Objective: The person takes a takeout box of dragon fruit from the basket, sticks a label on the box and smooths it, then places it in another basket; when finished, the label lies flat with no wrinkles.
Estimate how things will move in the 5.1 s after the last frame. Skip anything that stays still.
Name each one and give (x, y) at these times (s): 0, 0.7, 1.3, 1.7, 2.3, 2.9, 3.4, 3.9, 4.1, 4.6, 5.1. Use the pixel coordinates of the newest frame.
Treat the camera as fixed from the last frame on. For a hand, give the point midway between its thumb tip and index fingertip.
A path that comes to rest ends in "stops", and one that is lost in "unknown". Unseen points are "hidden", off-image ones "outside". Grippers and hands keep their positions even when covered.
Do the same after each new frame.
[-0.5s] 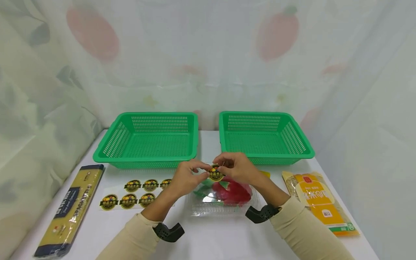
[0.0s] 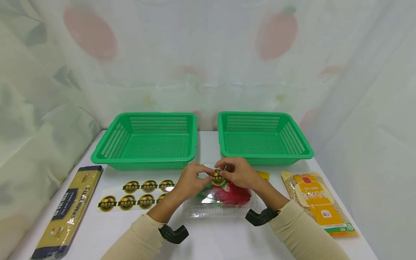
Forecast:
right hand: (213, 172) (214, 174) (213, 174) (209, 177) (216, 171) (216, 165) (215, 166) (212, 172) (215, 173) (223, 170) (232, 174)

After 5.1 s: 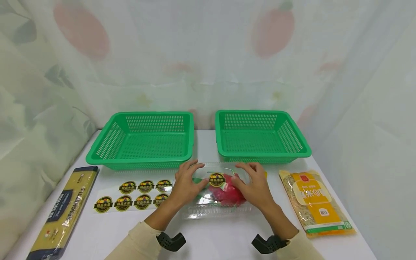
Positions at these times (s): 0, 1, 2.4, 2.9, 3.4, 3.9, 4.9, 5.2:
left hand: (202, 174) (191, 171) (125, 150) (108, 145) (98, 145) (96, 149) stops
right hand: (229, 173) (240, 185) (241, 184) unknown

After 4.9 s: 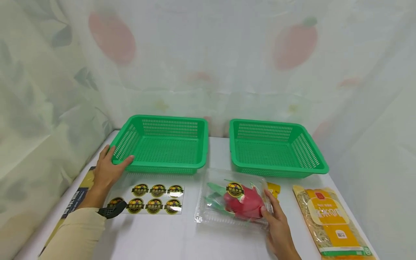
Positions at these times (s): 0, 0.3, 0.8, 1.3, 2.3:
round black and gold label sticker: (235, 190) (237, 192) (240, 183) (237, 162) (206, 121)
clear takeout box of dragon fruit: (233, 199) (235, 202) (238, 194) (234, 173) (204, 134)
right hand: (259, 197) (263, 200) (271, 190) (268, 169) (236, 127)

